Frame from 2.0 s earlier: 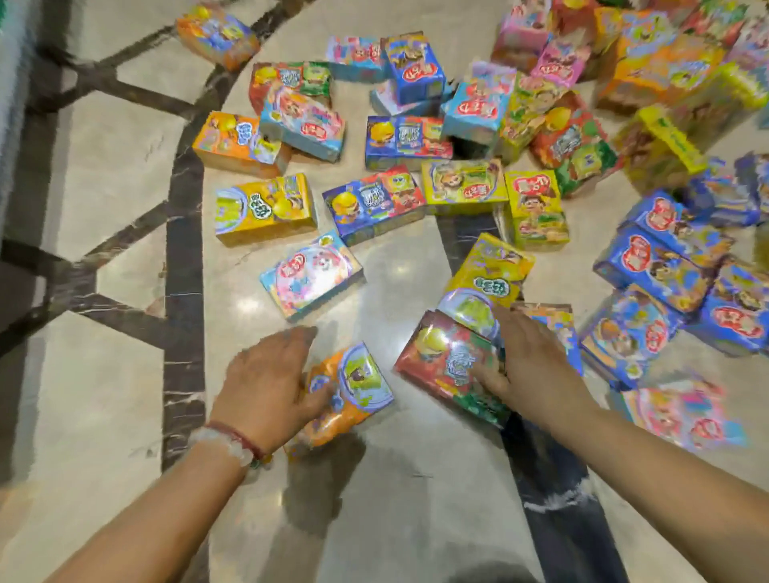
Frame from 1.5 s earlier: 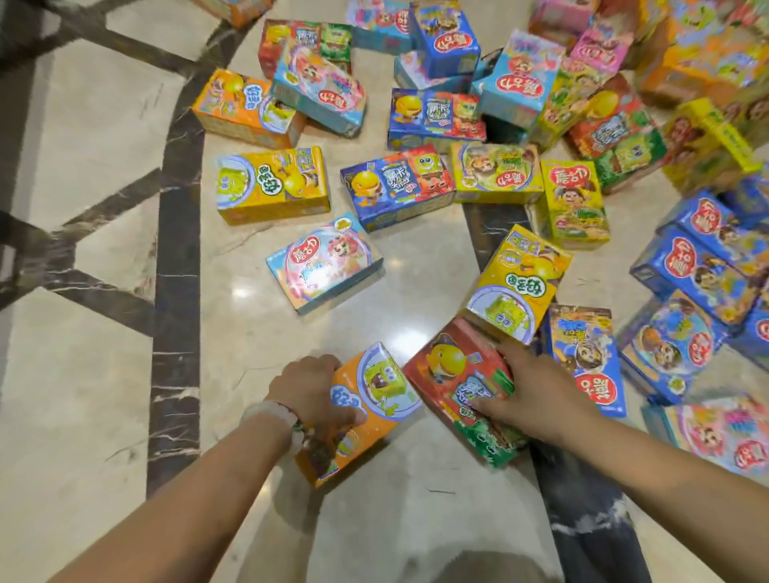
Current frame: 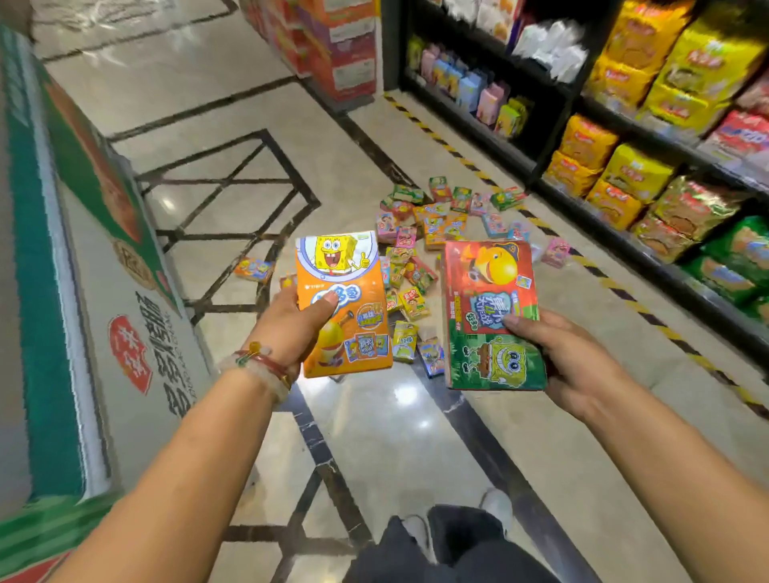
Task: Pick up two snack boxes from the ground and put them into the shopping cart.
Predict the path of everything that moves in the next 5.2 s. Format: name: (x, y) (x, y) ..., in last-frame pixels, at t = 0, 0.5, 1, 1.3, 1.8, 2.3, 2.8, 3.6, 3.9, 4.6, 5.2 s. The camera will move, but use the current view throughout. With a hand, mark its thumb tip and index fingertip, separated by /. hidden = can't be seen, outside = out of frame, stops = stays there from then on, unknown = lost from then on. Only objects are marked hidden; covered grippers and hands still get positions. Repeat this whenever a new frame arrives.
orange SpongeBob snack box: (342, 304) (616, 378) outside outside outside outside outside outside outside outside outside
red and green SpongeBob snack box: (493, 315) outside outside hidden hidden outside outside outside outside outside outside
left hand: (347, 292)/(346, 286) (639, 368)/(611, 350) outside outside outside outside outside outside outside outside outside
right hand: (508, 324)/(498, 311) outside unknown

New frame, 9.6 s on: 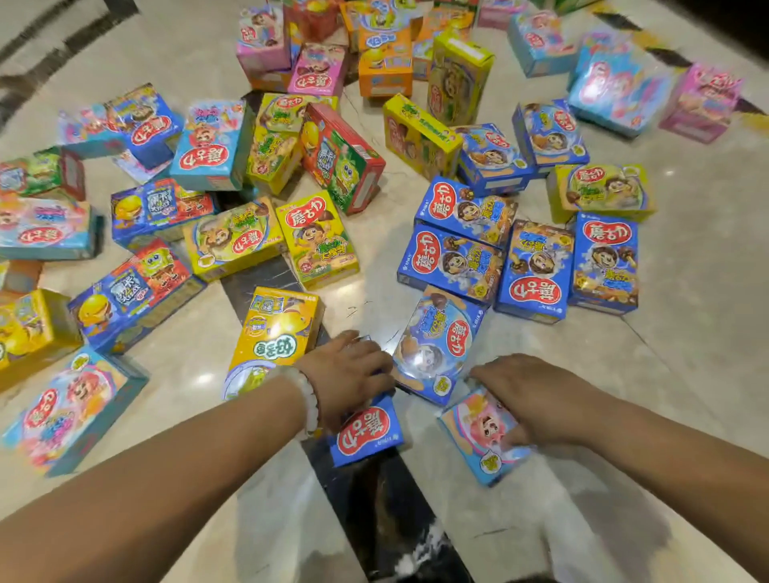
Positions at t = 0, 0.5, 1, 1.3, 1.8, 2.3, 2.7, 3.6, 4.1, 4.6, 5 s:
blue chocolate mushroom biscuit box: (364, 423) (352, 413) (378, 383) (212, 207) hidden hidden hidden hidden hidden hidden hidden
light blue and pink biscuit box: (485, 433) (502, 442) (526, 368) hidden hidden hidden hidden hidden hidden hidden hidden
left hand: (326, 440)/(370, 391) (347, 393)/(375, 377) (364, 392)/(365, 339) unknown
right hand: (494, 438)/(469, 376) (499, 447)/(479, 385) (531, 362)/(524, 334) unknown

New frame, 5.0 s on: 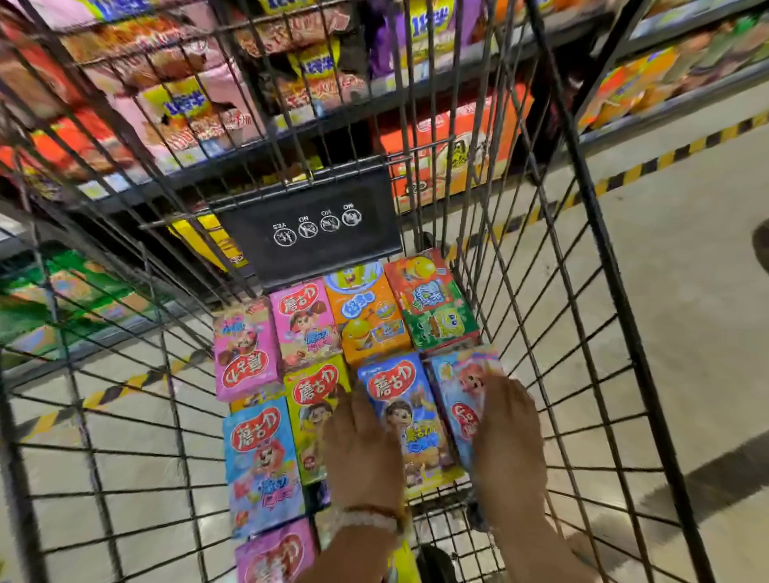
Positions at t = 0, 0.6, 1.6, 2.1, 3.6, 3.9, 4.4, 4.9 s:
blue chocolate mushroom biscuit box: (406, 418) (404, 411) (384, 504) (384, 504) hidden hidden hidden hidden
light blue and pink biscuit box: (469, 397) (464, 375) (487, 499) (487, 499) hidden hidden hidden hidden
left hand: (398, 421)/(371, 397) (415, 424)/(391, 370) unknown
right hand: (475, 433)/(485, 385) (452, 401)/(449, 389) unknown

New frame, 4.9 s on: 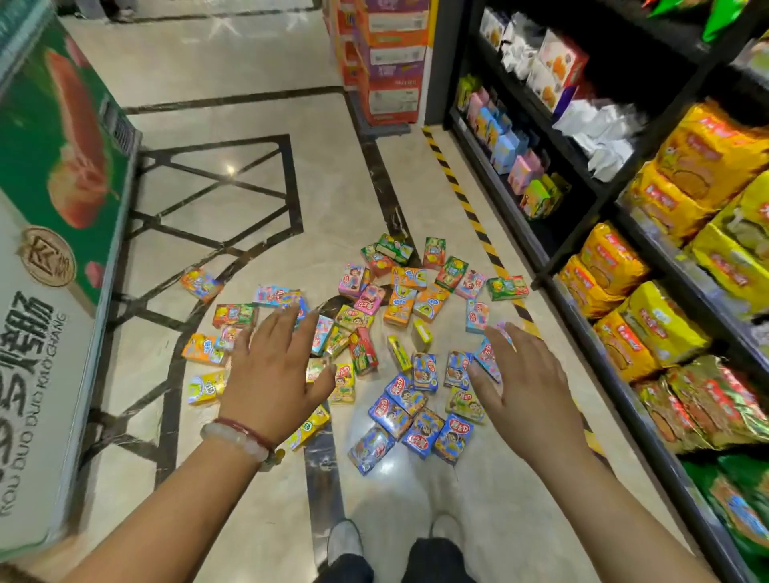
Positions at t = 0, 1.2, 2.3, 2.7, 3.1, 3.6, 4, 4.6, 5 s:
blue and tan biscuit box: (371, 448) (378, 447) (366, 437) (363, 423) (363, 405) (370, 382) (391, 400) outside hidden
blue chocolate mushroom biscuit box: (423, 432) (416, 434) (418, 443) (410, 417) (415, 397) (490, 384) (621, 528) hidden hidden
left hand: (330, 363)/(308, 323) (382, 453)/(369, 431) (373, 433)/(365, 429) (369, 419)/(366, 417) (368, 404)/(366, 397) (374, 376)/(377, 366) (402, 394)/(409, 390) outside unknown
right hand: (473, 361)/(489, 333) (410, 431)/(424, 406) (422, 439)/(413, 422) (411, 416)/(412, 406) (421, 394)/(418, 392) (493, 377)/(485, 369) (635, 525)/(609, 482) unknown

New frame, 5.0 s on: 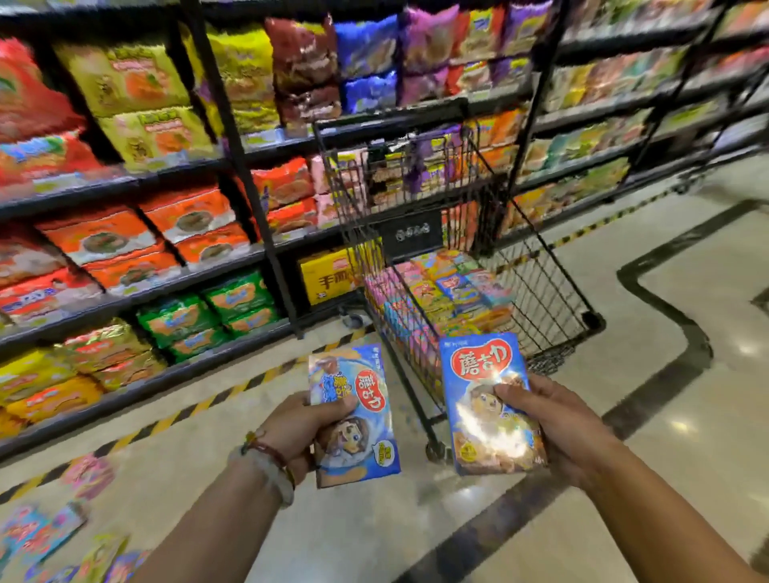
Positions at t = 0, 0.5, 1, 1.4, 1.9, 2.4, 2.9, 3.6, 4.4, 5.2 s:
blue and tan biscuit box: (353, 415) (463, 348) (453, 260) (429, 235) (396, 270) (384, 270) stops
blue chocolate mushroom biscuit box: (491, 403) (589, 364) (540, 258) (478, 240) (427, 268) (407, 270) stops
left hand: (360, 403)/(362, 403) (470, 336)/(467, 339) (455, 255)/(454, 259) (436, 220)/(420, 241) (391, 264)/(377, 273) (393, 266)/(377, 267) (388, 272)/(371, 262) (396, 142)/(366, 136) (422, 255)/(354, 226) outside
right hand: (493, 389)/(485, 385) (588, 344)/(584, 344) (539, 250)/(540, 251) (479, 234)/(478, 239) (430, 262)/(430, 263) (408, 278)/(405, 272) (405, 250)/(397, 238) (469, 137)/(464, 120) (542, 180)/(518, 138) (288, 376)/(241, 305)

